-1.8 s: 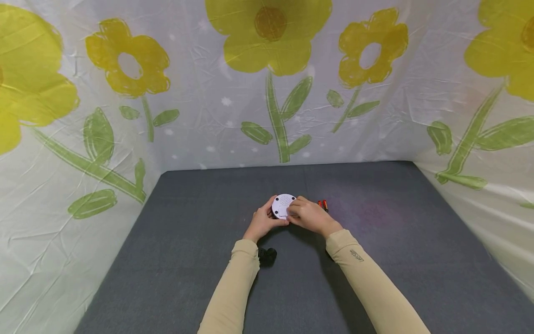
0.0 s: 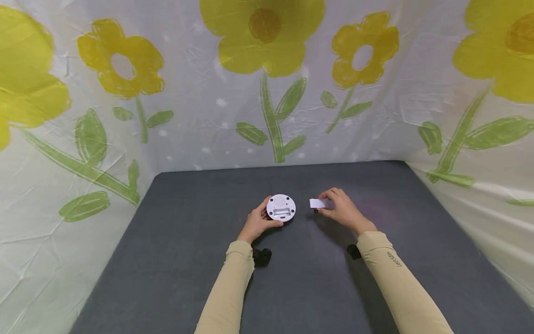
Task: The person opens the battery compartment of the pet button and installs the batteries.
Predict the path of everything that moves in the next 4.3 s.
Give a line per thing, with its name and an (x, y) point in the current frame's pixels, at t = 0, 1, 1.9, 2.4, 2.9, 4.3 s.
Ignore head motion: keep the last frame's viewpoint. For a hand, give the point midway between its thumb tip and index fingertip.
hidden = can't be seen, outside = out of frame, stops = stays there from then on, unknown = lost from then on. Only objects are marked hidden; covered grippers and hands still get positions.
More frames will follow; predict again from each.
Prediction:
white battery cover: (319, 203) (355, 210) stops
right hand: (314, 205) (352, 211) (347, 207) (322, 201) (316, 208) (319, 206)

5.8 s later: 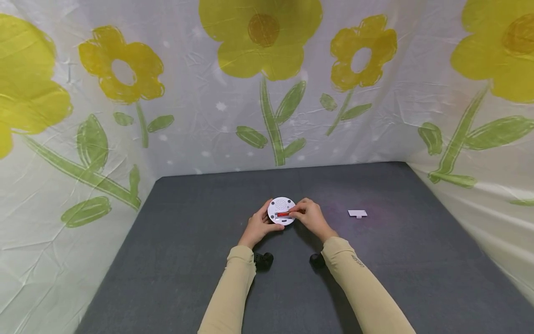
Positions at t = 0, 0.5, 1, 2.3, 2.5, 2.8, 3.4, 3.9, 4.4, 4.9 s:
right hand: (285, 213) (285, 211) (288, 207) (287, 213) (287, 213) (287, 213) (288, 210) (307, 204) (312, 208) (311, 211)

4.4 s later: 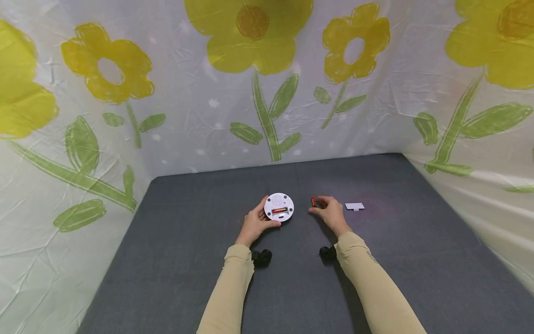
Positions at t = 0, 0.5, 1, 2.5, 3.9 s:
red and black battery: (314, 202) (314, 203) (315, 203) (289, 204) (282, 209)
right hand: (308, 203) (308, 206) (309, 207) (286, 204) (275, 210)

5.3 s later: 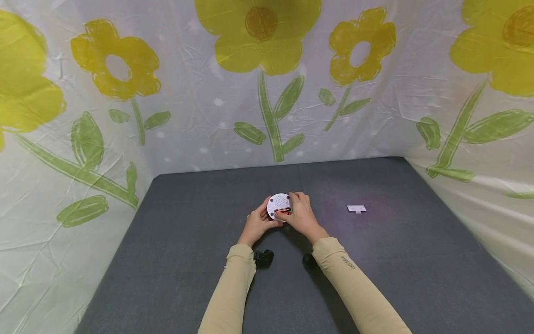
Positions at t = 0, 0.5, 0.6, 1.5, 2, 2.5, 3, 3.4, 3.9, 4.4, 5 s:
white battery cover: (356, 209) (356, 209) (356, 209) (356, 209) (356, 209) (356, 209) (357, 207) (356, 208) (348, 205) (315, 204) (290, 212)
right hand: (278, 204) (278, 205) (278, 204) (290, 203) (325, 202) (345, 205) (350, 207) (349, 210) (342, 207) (309, 207) (283, 213)

